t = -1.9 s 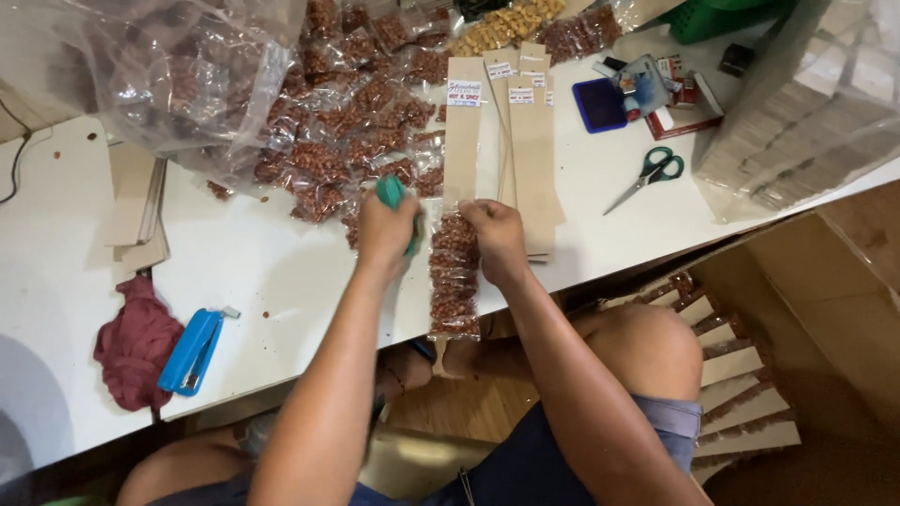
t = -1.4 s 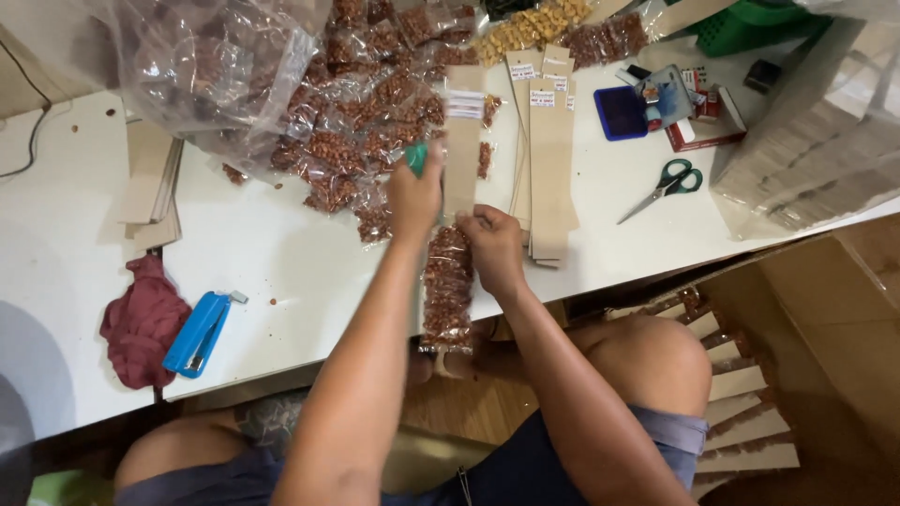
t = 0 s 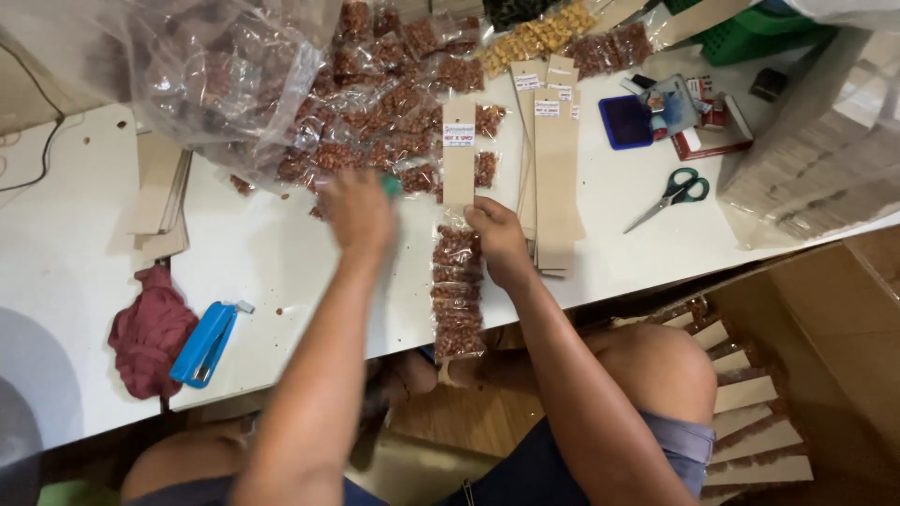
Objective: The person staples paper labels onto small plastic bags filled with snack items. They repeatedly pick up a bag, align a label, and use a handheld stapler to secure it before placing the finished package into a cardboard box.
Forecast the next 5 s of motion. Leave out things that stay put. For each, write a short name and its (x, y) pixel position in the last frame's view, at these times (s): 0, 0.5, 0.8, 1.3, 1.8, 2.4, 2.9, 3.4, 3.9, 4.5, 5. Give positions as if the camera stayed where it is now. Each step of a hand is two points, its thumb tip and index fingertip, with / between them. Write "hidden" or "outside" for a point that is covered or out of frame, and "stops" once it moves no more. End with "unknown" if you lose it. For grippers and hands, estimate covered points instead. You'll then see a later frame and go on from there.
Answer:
teal stapler: (388, 187) (408, 195) (358, 174) (418, 202) (422, 149) (349, 162) (431, 177) (447, 129) (410, 187) (447, 162) (463, 125)
labeled cardboard strip with snack packets: (458, 228) (462, 231) (464, 233) (466, 231) (460, 233) (471, 238) (474, 232) (474, 240) (476, 255) stops
small clear packet of peanuts: (332, 201) (456, 212) (421, 200) (380, 208) (380, 208) (380, 153) (470, 205) hidden hidden hidden hidden
small clear packet of peanuts: hidden hidden hidden hidden hidden (421, 215) (421, 215) (421, 215) (420, 225) (488, 199) hidden
left hand: (384, 196)/(376, 186) (432, 214)/(424, 207) (402, 182)/(382, 174) (454, 224)/(435, 209) (442, 123)/(457, 148) (397, 168)/(374, 166) (463, 183)/(450, 184) (467, 105)/(473, 130) (418, 209)/(411, 196) (489, 187)/(463, 175) (491, 112)/(488, 136)
right hand: (466, 198)/(460, 195) (473, 185)/(460, 200) (466, 207)/(469, 203) (473, 204)/(470, 212) (471, 201)/(469, 199) (498, 178)/(481, 198) (487, 183)/(482, 192) (499, 188)/(488, 192) (506, 204)/(502, 200) (504, 190)/(496, 197) (498, 193)/(495, 200)

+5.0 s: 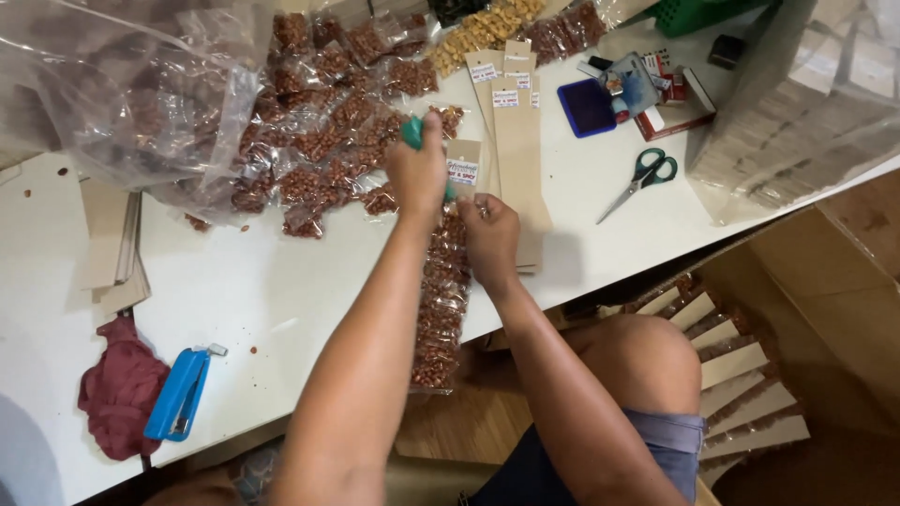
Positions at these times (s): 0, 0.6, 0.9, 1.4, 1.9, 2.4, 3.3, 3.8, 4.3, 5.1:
teal stapler: (415, 136) (345, 307) (340, 321) (333, 331) (326, 342) (329, 343) (342, 347) (340, 335) (342, 329) (343, 336)
labeled cardboard strip with snack packets: (447, 264) (454, 270) (575, 322) outside outside (746, 426) hidden hidden hidden hidden
labeled cardboard strip: (517, 166) (517, 166) (517, 166) (517, 166) (517, 166) (517, 166) (517, 173) (527, 139) stops
left hand: (442, 121)/(444, 144) (354, 275)/(363, 285) (339, 294)/(351, 303) (333, 303)/(350, 314) (327, 317)/(335, 326) (328, 317)/(339, 327) (360, 329)/(365, 335) (357, 322)/(362, 330) (354, 316)/(364, 328) (344, 312)/(359, 312)
right hand: (462, 201)/(460, 208) (432, 225)/(441, 214) (586, 274)/(585, 276) outside outside (656, 455)/(667, 428) (521, 244)/(536, 249) (523, 233)/(545, 216) (203, 111)/(228, 116) (284, 275)/(277, 223)

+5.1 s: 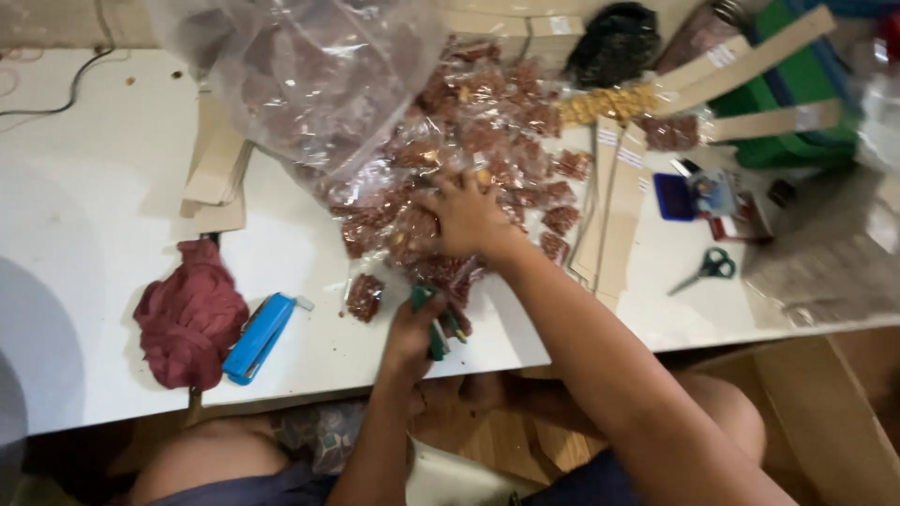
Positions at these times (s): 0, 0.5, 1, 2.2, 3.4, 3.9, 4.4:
teal stapler: (432, 318) (433, 318) (494, 231) (469, 263) (475, 296) (456, 251) (423, 269)
labeled cardboard strip: (622, 208) (622, 208) (605, 220) (540, 183) (530, 208) (514, 187) (508, 196)
small clear packet of peanuts: hidden hidden (494, 276) (506, 309) (502, 327) (494, 319) (495, 334)
left hand: (443, 296)/(449, 300) (458, 306)/(454, 314) (492, 254)/(483, 231) (497, 277)/(481, 270) (483, 295)/(494, 282) (483, 245)/(475, 252) (424, 275)/(415, 261)
right hand: (411, 244)/(413, 195) (600, 295)/(618, 288) (591, 280)/(611, 283) (520, 285)/(524, 263) (510, 290)/(507, 301) (500, 283)/(498, 291) (504, 292)/(498, 278)

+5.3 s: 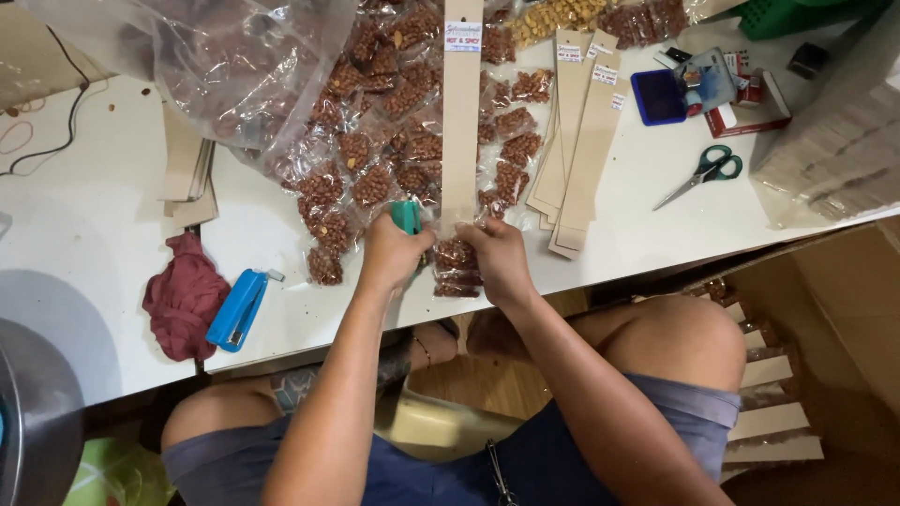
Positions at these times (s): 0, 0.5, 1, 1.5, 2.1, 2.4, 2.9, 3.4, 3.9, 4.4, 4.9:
teal stapler: (406, 219) (418, 180) (462, 132) (460, 172) (458, 163) (417, 192) (450, 162) (434, 153) (389, 188) (459, 206) (422, 145)
labeled cardboard strip: (460, 141) (448, 141) (535, 166) (511, 157) (488, 149) (488, 178) (486, 171) (466, 161) (485, 182) stops
left hand: (437, 234)/(421, 228) (435, 155)/(444, 169) (490, 163)/(478, 147) (492, 202)/(476, 184) (480, 135)/(495, 157) (430, 198)/(407, 188) (475, 187)/(459, 156) (454, 123)/(462, 145) (392, 206)/(381, 187) (456, 214)/(459, 188) (446, 125)/(447, 145)
right hand: (451, 222)/(453, 229) (462, 234)/(461, 233) (557, 189)/(524, 205) (510, 213)/(511, 221) (494, 216)/(493, 214) (486, 214)/(489, 205) (476, 204)/(477, 200) (478, 208)/(474, 203) (496, 191)/(497, 189) (508, 171)/(489, 199) (486, 200)/(484, 194)

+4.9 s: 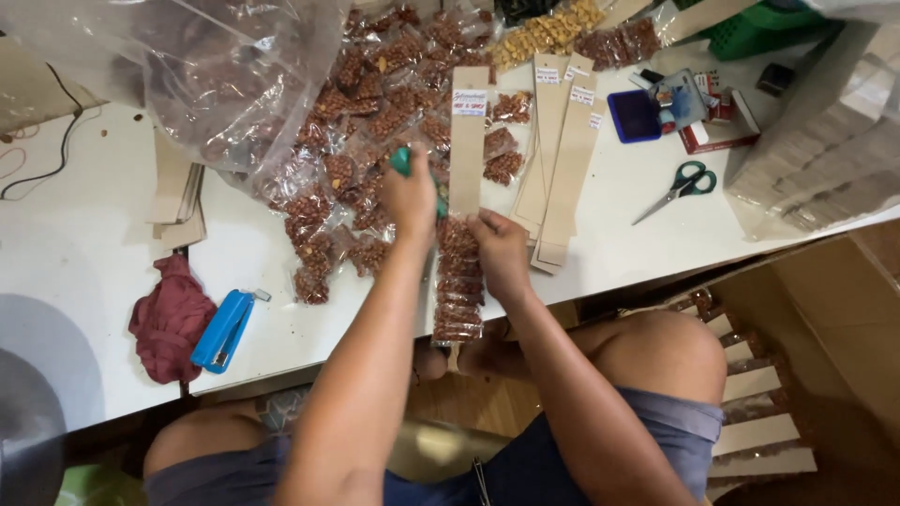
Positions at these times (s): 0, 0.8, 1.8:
teal stapler: (405, 164) (418, 169) (423, 148)
left hand: (428, 145)/(430, 164) (452, 203)/(429, 181) (444, 127)/(452, 147)
right hand: (469, 217)/(467, 211) (506, 177)/(475, 192) (466, 208)/(462, 204)

